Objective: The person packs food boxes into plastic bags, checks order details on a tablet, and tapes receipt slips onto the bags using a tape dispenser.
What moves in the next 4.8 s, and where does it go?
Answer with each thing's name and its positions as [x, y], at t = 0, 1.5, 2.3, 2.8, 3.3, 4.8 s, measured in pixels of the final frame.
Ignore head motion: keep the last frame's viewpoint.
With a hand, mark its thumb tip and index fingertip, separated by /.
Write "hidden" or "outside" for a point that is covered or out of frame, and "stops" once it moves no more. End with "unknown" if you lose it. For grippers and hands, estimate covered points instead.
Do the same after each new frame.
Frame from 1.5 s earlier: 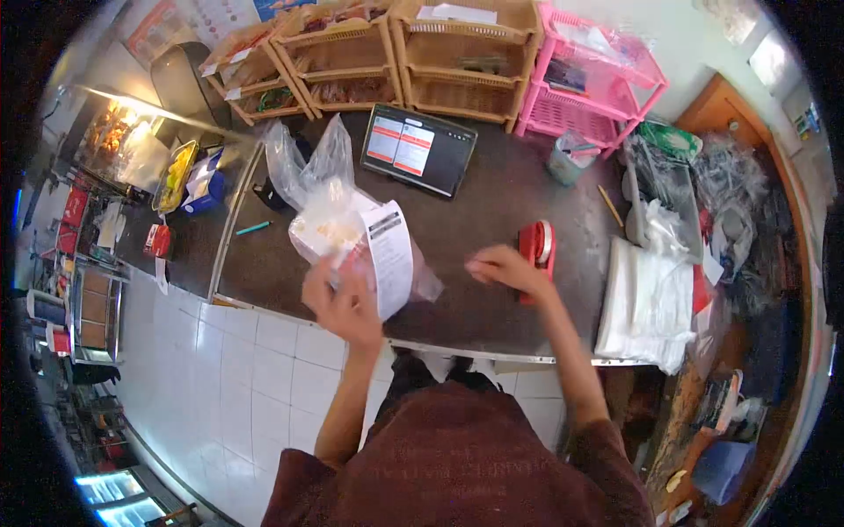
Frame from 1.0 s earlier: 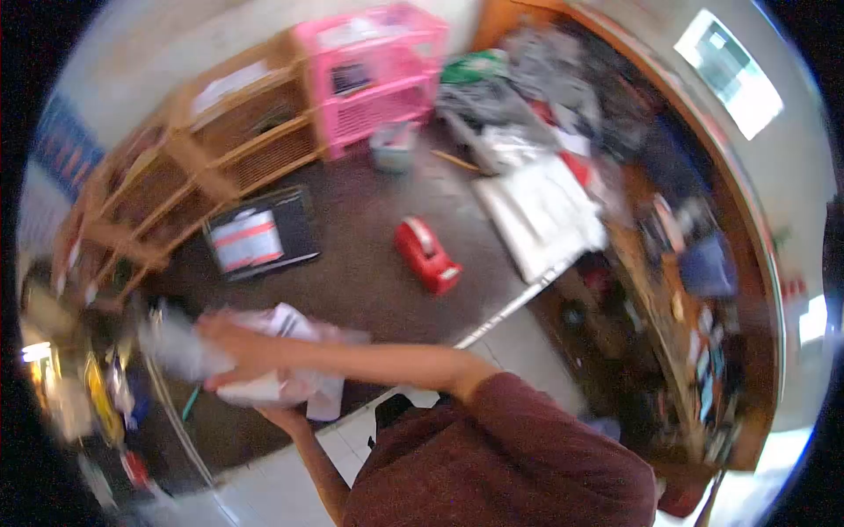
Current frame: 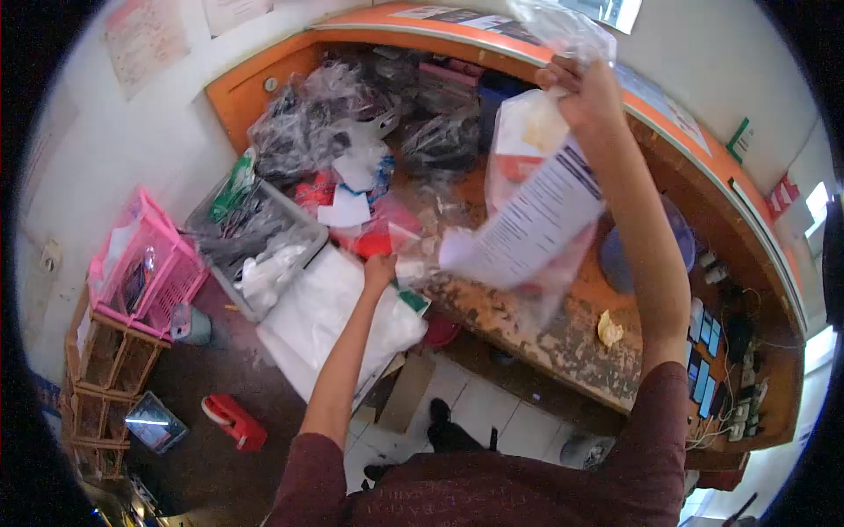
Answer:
bagged food order with receipt attached: [541, 191] [455, 177] stops
clear plastic bag: [411, 250] outside outside [185, 514] outside [156, 455]
left hand: [397, 258]/[388, 259] outside outside [178, 516]/[176, 514] outside [151, 496]/[150, 489]
right hand: [577, 42]/[560, 48] outside outside [183, 506]/[188, 504] outside/[189, 524] [147, 416]/[154, 413]

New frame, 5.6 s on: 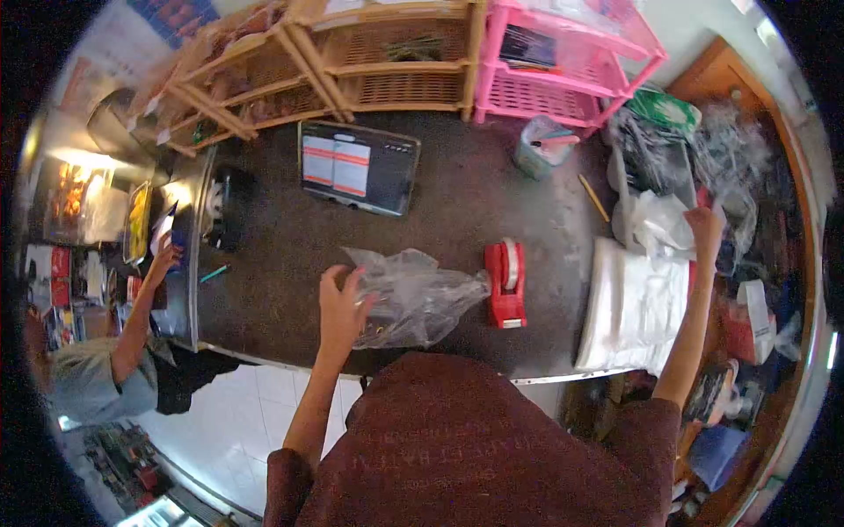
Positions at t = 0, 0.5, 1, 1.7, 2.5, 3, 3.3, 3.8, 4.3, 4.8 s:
clear plastic bag: [409, 298] [395, 300] [359, 306] [216, 334] [241, 308] [242, 297] stops
left hand: [374, 299]/[360, 273] [376, 307]/[361, 289] [315, 329]/[297, 300] [223, 360]/[220, 351] [233, 365]/[232, 363] [227, 355]/[228, 347] [220, 355]/[221, 347] [223, 364]/[223, 354] [222, 362]/[222, 354] [222, 353]/[228, 351]
right hand: [690, 213]/[691, 212] [729, 193]/[725, 190] [394, 300]/[390, 289] [181, 358]/[183, 353] [200, 367]/[204, 359] [197, 347]/[205, 342] [208, 344]/[216, 341] [205, 351]/[215, 347] [230, 343]/[237, 339] [171, 353]/[174, 352]

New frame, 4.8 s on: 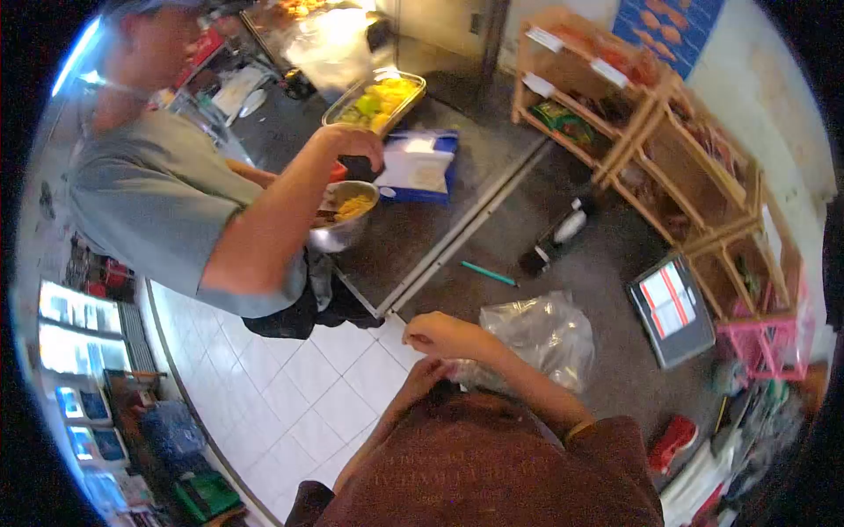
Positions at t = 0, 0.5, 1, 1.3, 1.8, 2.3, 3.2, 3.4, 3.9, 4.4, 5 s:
clear plastic bag: [534, 340] [454, 326] [376, 297] [370, 288] [393, 307] [504, 408] [587, 418] [591, 402] [591, 402] [591, 402] [582, 393]
red food box: hidden hidden hidden [323, 173] [344, 212] [519, 328] [654, 397] [664, 399] [674, 414] [687, 444] [689, 433]
white receipt slip: hidden hidden hidden [305, 217] [325, 243] [456, 348] [620, 374] [617, 421] [617, 426] [627, 372] [573, 304]
left hand: [448, 366]/[450, 364] [407, 355]/[407, 356] [335, 251]/[329, 242] [330, 237]/[325, 226] [350, 263]/[346, 248] [468, 370]/[472, 358] [550, 362]/[553, 340] [613, 352]/[608, 321] [647, 401]/[641, 397] [643, 357]/[639, 352] [561, 370]/[547, 351]
right hand: [414, 342]/[414, 341] [349, 247]/[341, 232] [308, 199]/[308, 176] [317, 201]/[315, 164] [326, 234]/[338, 191] [516, 369]/[548, 320] [647, 431]/[678, 403] [654, 438]/[687, 407] [659, 454]/[697, 423] [674, 470]/[701, 449] [675, 464]/[709, 433]

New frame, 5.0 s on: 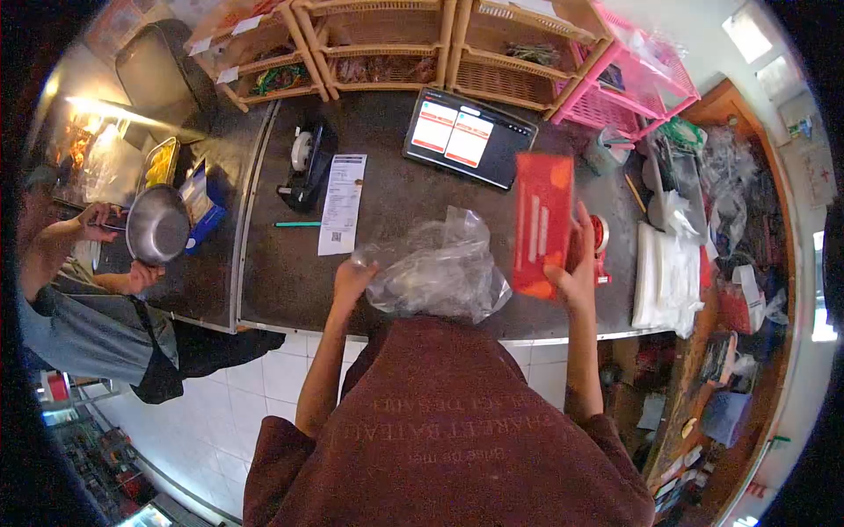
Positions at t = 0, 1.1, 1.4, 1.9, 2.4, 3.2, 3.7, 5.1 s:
clear plastic bag: [438, 270] [442, 311] [442, 302] [389, 314] [394, 290] [413, 260] [449, 255] [468, 269]
red food box: [543, 224] [434, 249] [454, 223] [405, 283] [413, 272] [372, 231] [412, 229] [448, 284]
left hand: [379, 266]/[364, 260] [417, 279]/[398, 251] [388, 266]/[393, 251] [340, 269]/[352, 240] [365, 301]/[370, 297] [521, 368]/[521, 349] [412, 296]/[368, 247] [460, 309]/[465, 269]
right hand: [545, 267]/[578, 206] [458, 294]/[463, 216] [454, 278]/[492, 183] [445, 330]/[411, 269] [446, 312]/[420, 251] [393, 287]/[399, 218] [428, 289]/[460, 201] [493, 282]/[499, 259]

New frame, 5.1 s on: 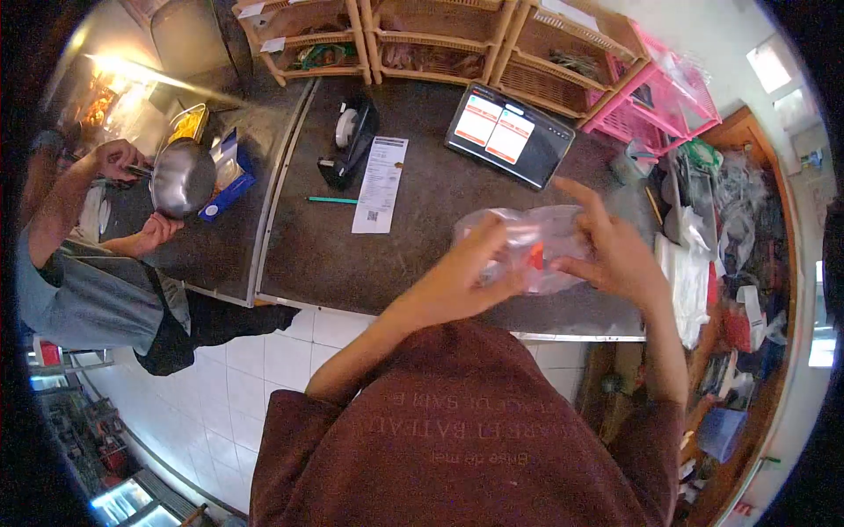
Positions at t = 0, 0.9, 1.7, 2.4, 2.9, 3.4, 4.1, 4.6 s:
clear plastic bag: [527, 248] [504, 254] [465, 271] [459, 223] [495, 229] [496, 242] [493, 256] [500, 263]
red food box: [517, 257] [495, 264] [477, 261] [462, 246] [486, 254] stops
thin twist tie: hidden hidden hidden hidden hidden [649, 146] [554, 241] [530, 214]
left hand: [529, 280]/[534, 243] [501, 245]/[503, 223] [482, 258]/[481, 227] [441, 230]/[445, 226] [478, 240]/[478, 227] [474, 251]/[477, 242] [457, 253]/[463, 246] [463, 251]/[475, 248]
right hand: [560, 256]/[563, 238] [470, 261]/[480, 220] [468, 264]/[460, 246] [528, 168]/[520, 152] [627, 152]/[630, 150] [647, 139]/[650, 139] [564, 240]/[569, 237] [535, 236]/[537, 233]

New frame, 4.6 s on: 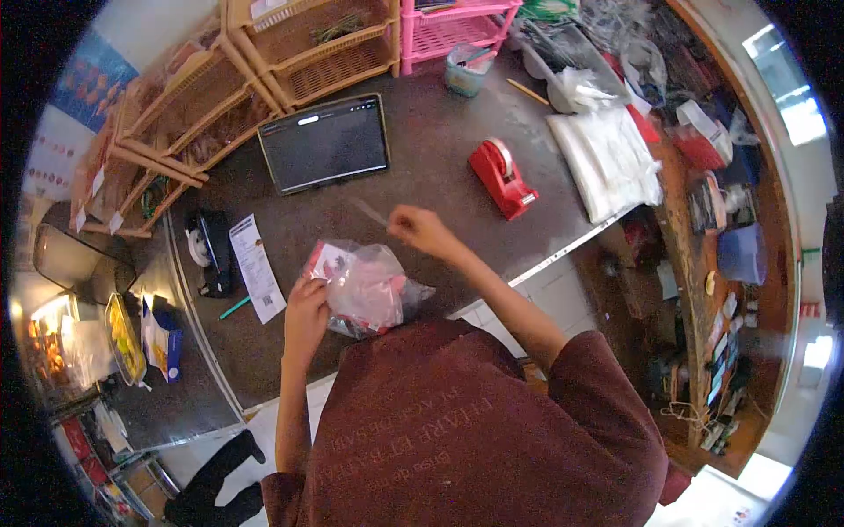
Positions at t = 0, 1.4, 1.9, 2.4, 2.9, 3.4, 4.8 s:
clear plastic bag: [365, 287] [343, 280] [346, 281] [348, 272] [341, 279] [339, 276] [337, 269]
red food box: [359, 287] [343, 301] stops
white receipt slip: [257, 269] [257, 269] [257, 269] [257, 269] [257, 269] [256, 269] [243, 399]
thin twist tie: [373, 213] [332, 287] [333, 292] [335, 281] [328, 286] hidden hidden
left hand: [324, 303]/[332, 292] [331, 298]/[329, 292] [335, 300]/[330, 299] [337, 300]/[334, 298] [338, 304]/[326, 298] [260, 275]/[246, 274] [228, 440]/[227, 430]
right hand: [392, 230]/[394, 224] [339, 288]/[334, 281] [344, 287]/[341, 283] [348, 281]/[344, 280] [345, 289]/[353, 283] [353, 272]/[361, 270] [235, 434]/[235, 423]

